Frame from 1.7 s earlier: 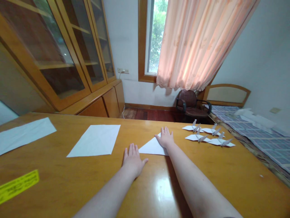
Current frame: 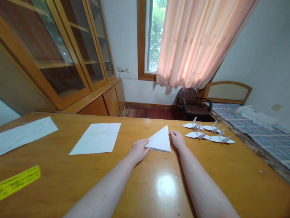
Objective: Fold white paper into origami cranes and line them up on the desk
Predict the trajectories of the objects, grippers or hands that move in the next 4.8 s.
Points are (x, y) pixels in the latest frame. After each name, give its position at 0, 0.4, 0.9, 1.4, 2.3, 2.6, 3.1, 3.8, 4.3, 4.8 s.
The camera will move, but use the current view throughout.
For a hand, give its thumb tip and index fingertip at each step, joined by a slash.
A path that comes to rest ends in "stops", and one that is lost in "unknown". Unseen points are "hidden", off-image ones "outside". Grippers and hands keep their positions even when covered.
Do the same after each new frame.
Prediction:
white origami paper: (160, 140) (159, 139) (152, 137) (151, 139) stops
left hand: (150, 148)/(150, 141) (148, 143)/(151, 140) (141, 142)/(138, 130) (140, 140)/(136, 131) (146, 141)/(147, 143) (149, 147)/(152, 144) (152, 154)/(156, 146) (155, 158)/(158, 147) (163, 169)/(167, 158) (150, 148)/(151, 140)
right hand: (171, 132)/(168, 134) (168, 133)/(165, 134) (161, 140)/(159, 137) (160, 142)/(157, 136) (159, 142)/(157, 138) (159, 139)/(156, 139) (163, 135)/(160, 141) (161, 139)/(160, 134) (161, 139)/(160, 134) (159, 141)/(160, 133)

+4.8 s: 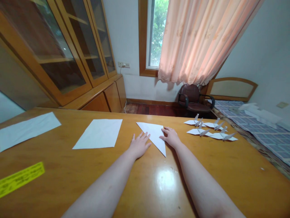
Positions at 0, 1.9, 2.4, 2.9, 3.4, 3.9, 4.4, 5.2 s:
left hand: (151, 144)/(152, 136) (149, 132)/(144, 126) (148, 130)/(146, 125) (132, 124)/(136, 124) (141, 134)/(142, 129) (141, 133)/(132, 122) (142, 132)/(140, 125) (146, 134)/(144, 130)
right hand: (160, 137)/(161, 129) (164, 130)/(165, 125) (164, 130)/(167, 120) (153, 142)/(149, 138) (155, 147)/(151, 138) (157, 138)/(155, 135) (156, 140)/(157, 133) (154, 146)/(152, 137)

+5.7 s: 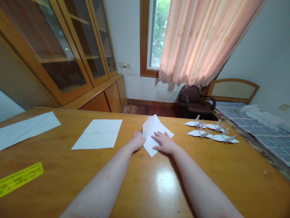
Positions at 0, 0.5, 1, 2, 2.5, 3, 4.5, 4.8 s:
white origami paper: (154, 133) (156, 133) (158, 139) (158, 137) (157, 137) (158, 135) (157, 139) (158, 139)
left hand: (146, 138)/(149, 130) (148, 138)/(151, 128) (150, 145)/(155, 135) (153, 147)/(151, 135) (152, 145)/(151, 134) (154, 150)/(153, 134) (145, 143)/(153, 132) (147, 145)/(155, 136)
right hand: (153, 149)/(151, 136) (153, 149)/(151, 136) (162, 133)/(157, 134) (160, 133)/(160, 135) (159, 133)/(156, 134) (154, 143)/(151, 134) (157, 147)/(152, 138) (157, 145)/(151, 137)

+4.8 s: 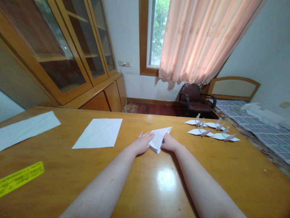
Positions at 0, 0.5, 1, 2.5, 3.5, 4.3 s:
left hand: (148, 144)/(156, 135) (155, 147)/(156, 136) (154, 146)/(157, 146) (154, 146)/(151, 131) (147, 138)/(153, 133) (157, 151)/(155, 137)
right hand: (158, 144)/(152, 136) (161, 138)/(155, 135) (167, 130)/(165, 134) (156, 145)/(151, 137) (162, 132)/(160, 132) (156, 143)/(155, 132)

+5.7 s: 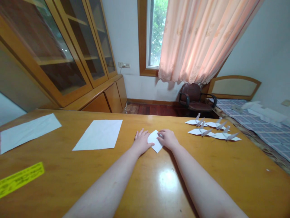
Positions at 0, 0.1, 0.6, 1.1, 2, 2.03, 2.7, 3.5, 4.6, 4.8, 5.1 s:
left hand: (154, 144)/(151, 134) (154, 145)/(151, 134) (156, 142)/(157, 135) (157, 150)/(160, 143) (149, 135)/(150, 132) (148, 135)/(150, 132) (147, 141)/(152, 137) (151, 141)/(149, 142) (151, 141)/(152, 139) (154, 145)/(155, 136) (153, 144)/(154, 134)

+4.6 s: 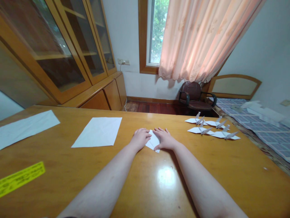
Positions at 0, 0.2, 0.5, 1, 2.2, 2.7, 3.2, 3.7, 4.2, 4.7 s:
white origami paper: (153, 141) (154, 140) (155, 138) (154, 138) (153, 139) (153, 138) (152, 138) (151, 138) (151, 137) (153, 134)
left hand: (150, 138)/(152, 137) (153, 142)/(154, 134) (153, 142)/(154, 132) (150, 140)/(153, 132) (153, 144)/(155, 132) (153, 141)/(155, 133) (152, 142)/(154, 132) (150, 137)/(149, 128) (148, 136)/(148, 126) (149, 132)/(147, 129)
right hand: (155, 152)/(152, 131) (154, 148)/(153, 130) (159, 134)/(156, 130) (160, 139)/(156, 135) (156, 138)/(154, 132) (154, 141)/(153, 132) (150, 149)/(153, 131) (150, 148)/(153, 129) (151, 147)/(153, 130) (156, 133)/(157, 132)

